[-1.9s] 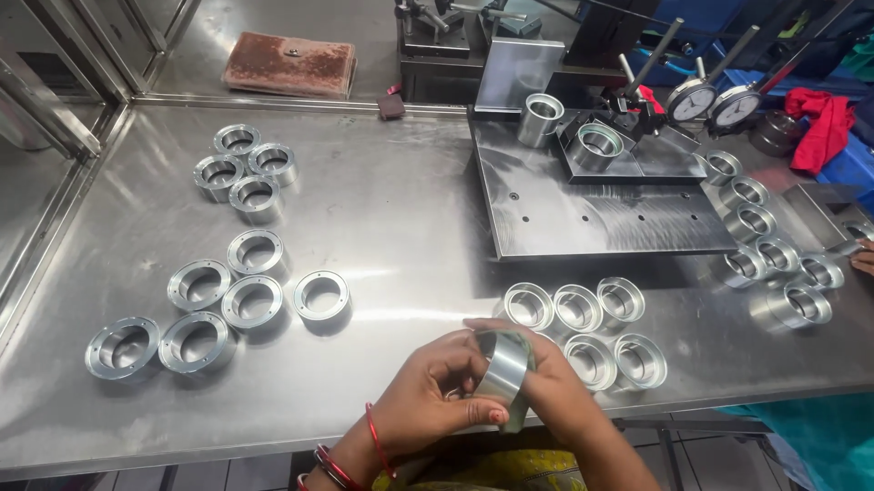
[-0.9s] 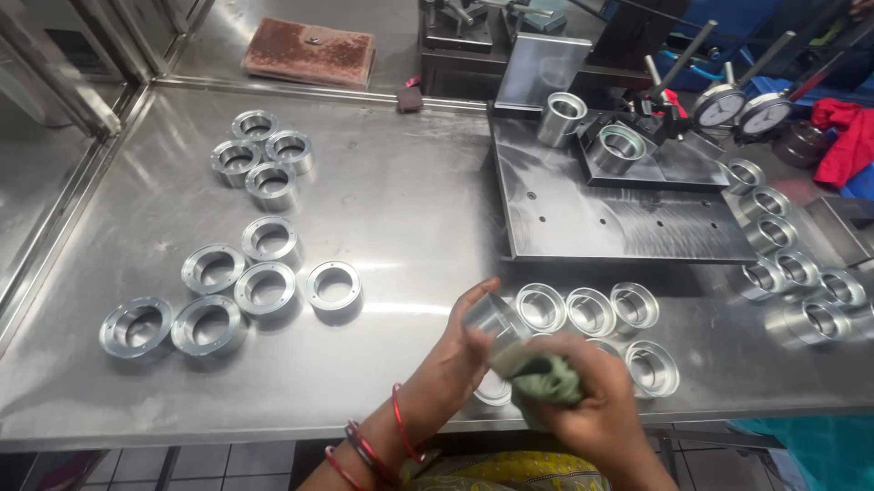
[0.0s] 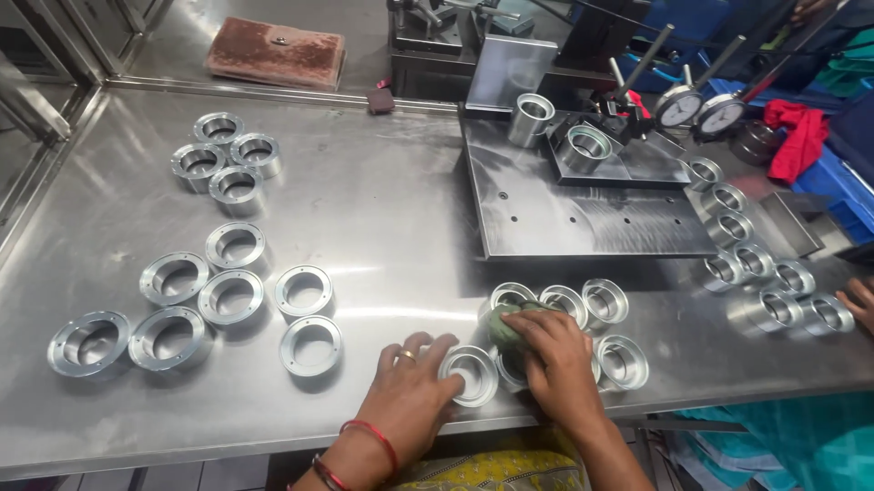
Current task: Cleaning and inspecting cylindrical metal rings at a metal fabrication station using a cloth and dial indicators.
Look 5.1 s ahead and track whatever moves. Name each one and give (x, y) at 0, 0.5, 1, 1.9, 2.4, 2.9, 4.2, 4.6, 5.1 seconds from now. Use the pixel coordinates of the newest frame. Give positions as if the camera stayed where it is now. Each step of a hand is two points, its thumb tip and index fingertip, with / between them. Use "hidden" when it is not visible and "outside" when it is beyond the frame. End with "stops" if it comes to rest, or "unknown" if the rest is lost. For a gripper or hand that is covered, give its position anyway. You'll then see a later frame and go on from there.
green cloth: (508, 331) (520, 365) (507, 340) (534, 455) (560, 330) (549, 336) (567, 408) (540, 406) (564, 360)
steel ring: (468, 375) (503, 380) (504, 365) (530, 379) (466, 344) (377, 294) stops
steel ring: (512, 299) (512, 299) (512, 299) (512, 299) (512, 299) (506, 306) (526, 356) (485, 361) (385, 349)
left hand: (430, 399)/(451, 382) (505, 417)/(500, 393) (505, 415)/(494, 392) (546, 414)/(525, 335) (491, 345)/(466, 325) (479, 327)/(494, 316) (488, 378)/(505, 363) (484, 344)/(493, 313) (471, 375)/(500, 354)
right hand: (529, 354)/(510, 316) (513, 384)/(478, 341) (508, 368)/(487, 341) (533, 383)/(511, 371) (534, 334)/(598, 264) (562, 357)/(553, 320) (556, 402)/(536, 366) (539, 418)/(526, 370) (552, 385)/(553, 329)

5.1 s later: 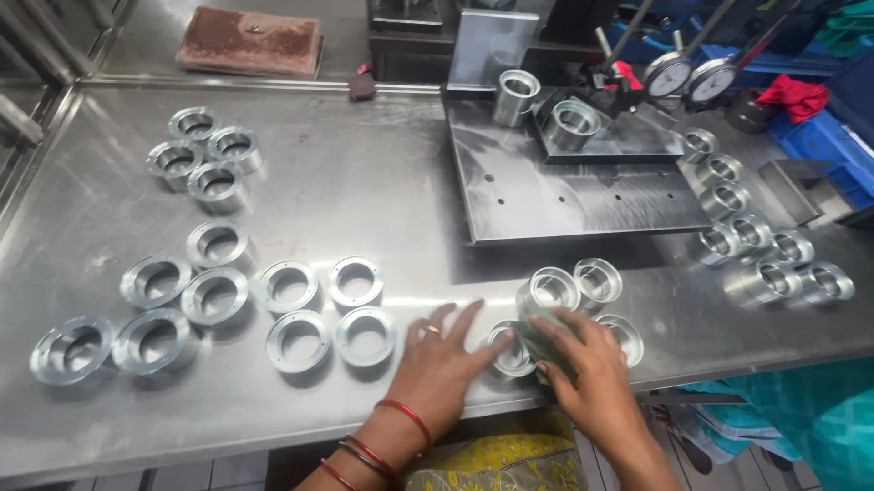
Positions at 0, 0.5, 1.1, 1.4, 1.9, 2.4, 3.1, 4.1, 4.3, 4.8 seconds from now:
green cloth: (549, 341) (514, 363) (520, 415) (587, 406) (603, 359) (587, 342) (556, 442) (591, 390) (627, 338) (633, 349)
steel ring: (509, 349) (502, 387) (516, 363) (541, 345) (481, 343) (409, 304) stops
steel ring: (563, 342) (563, 342) (563, 342) (563, 342) (563, 342) (560, 351) (563, 388) (532, 346) (503, 358) (439, 358)
steel ring: (552, 291) (552, 291) (552, 291) (552, 291) (552, 291) (552, 291) (552, 291) (552, 291) (552, 291) (537, 308)
left hand: (457, 362)/(484, 340) (521, 412)/(507, 390) (518, 411)/(506, 389) (504, 363)/(524, 340) (513, 359)/(492, 310) (531, 379)/(546, 364) (554, 429)/(535, 410) (546, 339)/(536, 307) (528, 382)/(510, 339) (536, 339)/(538, 324)
right hand: (538, 366)/(536, 310) (517, 395)/(496, 359) (515, 362)/(493, 334) (576, 395)/(554, 353) (590, 374)/(584, 324) (603, 366)/(588, 327) (541, 385)/(525, 343) (581, 409)/(573, 357) (618, 353)/(640, 298) (651, 370)/(633, 326)

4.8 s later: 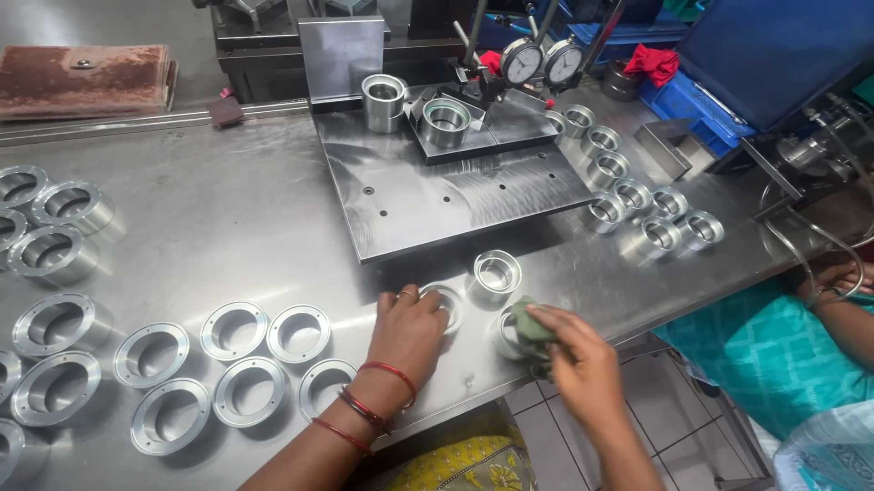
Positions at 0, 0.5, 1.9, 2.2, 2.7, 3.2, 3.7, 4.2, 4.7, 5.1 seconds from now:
green cloth: (534, 331) (477, 400) (524, 444) (504, 357) (560, 299) (538, 324) (473, 365) (568, 393) (569, 331) (557, 324)
steel ring: (438, 308) (468, 380) (478, 371) (488, 373) (373, 301) stops
steel ring: (496, 274) (496, 274) (496, 274) (496, 274) (496, 274) (471, 318) (460, 377) (511, 341) (450, 345) (390, 353)
left hand: (442, 340)/(443, 325) (465, 427)/(461, 409) (498, 408)/(487, 332) (520, 388)/(480, 345) (440, 313)/(452, 282) (476, 344)/(467, 337) (481, 408)/(485, 382) (471, 368)/(488, 337) (486, 364)/(466, 319) (496, 339)/(510, 329)
right hand: (554, 348)/(529, 308) (468, 381)/(441, 343) (529, 392)/(499, 342) (479, 356)/(501, 300) (561, 325)/(572, 273) (551, 345)/(543, 306) (482, 371)/(450, 341) (542, 387)/(528, 342) (555, 330)/(555, 293) (569, 331)/(559, 288)

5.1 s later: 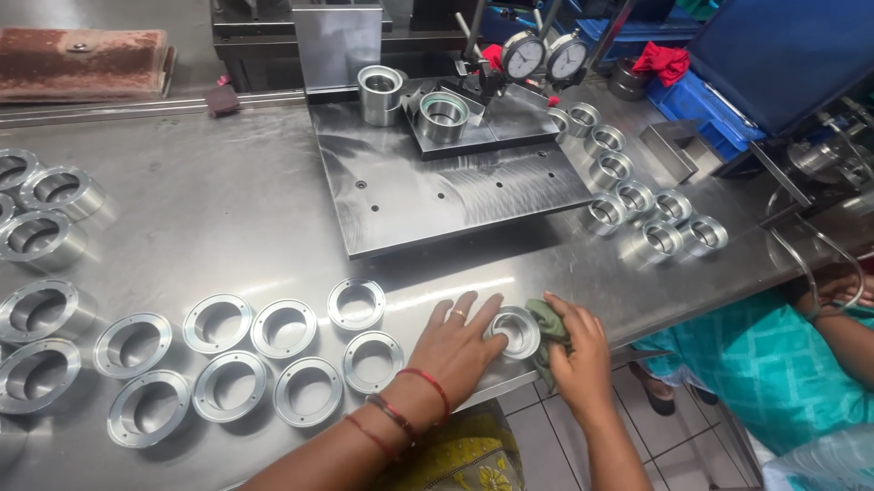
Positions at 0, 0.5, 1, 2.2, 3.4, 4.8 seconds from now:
green cloth: (546, 334) (511, 382) (476, 454) (521, 338) (335, 391) (65, 384)
steel ring: (149, 408) (149, 408) (149, 408) (149, 408) (37, 452) hidden
steel ring: (218, 325) (218, 325) (218, 325) (218, 325) (129, 347) outside
steel ring: (284, 330) (284, 330) (284, 330) (284, 330) (220, 351) outside
steel ring: (356, 306) (356, 306) (356, 306) (356, 306) (279, 306) (20, 293)
steel ring: (373, 361) (373, 361) (373, 361) (373, 361) (226, 446) (72, 489)
steel ring: (513, 331) (497, 391) (478, 385) (471, 361) (280, 391) (3, 412)
steel ring: (134, 345) (134, 345) (134, 345) (134, 345) (33, 377) hidden
flanged steel ring: (38, 311) (38, 311) (38, 311) (38, 311) (38, 311) outside
left hand: (482, 350)/(497, 340) (497, 430)/(475, 412) (480, 434)/(465, 407) (487, 366)/(479, 329) (250, 404)/(222, 319) outside
right hand: (559, 342)/(549, 297) (495, 383)/(472, 342) (474, 379)/(458, 345) (489, 347)/(540, 281) (309, 438)/(278, 307) (55, 430)/outside

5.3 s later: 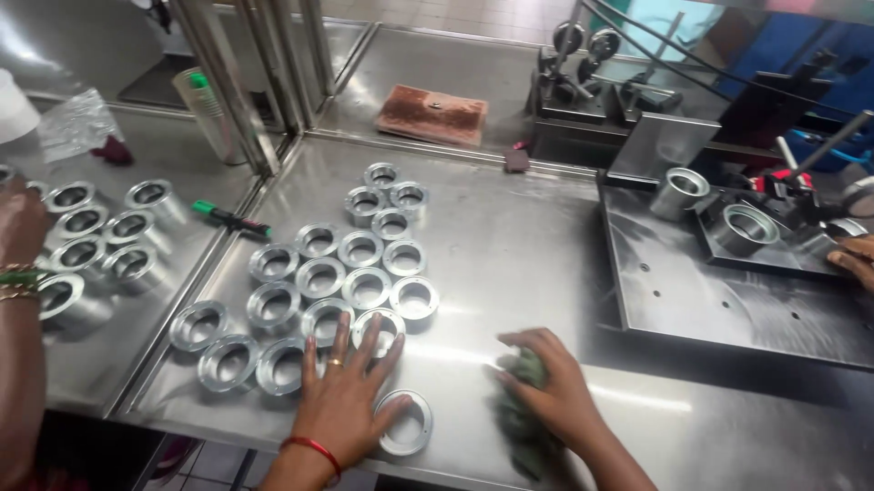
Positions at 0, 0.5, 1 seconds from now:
green cloth: (524, 409) (572, 444) (564, 445)
left hand: (409, 400)/(402, 339) (341, 307)/(368, 252) (389, 229)/(400, 202)
right hand: (501, 378)/(501, 343) (549, 458)/(562, 405) (557, 453)/(553, 423)

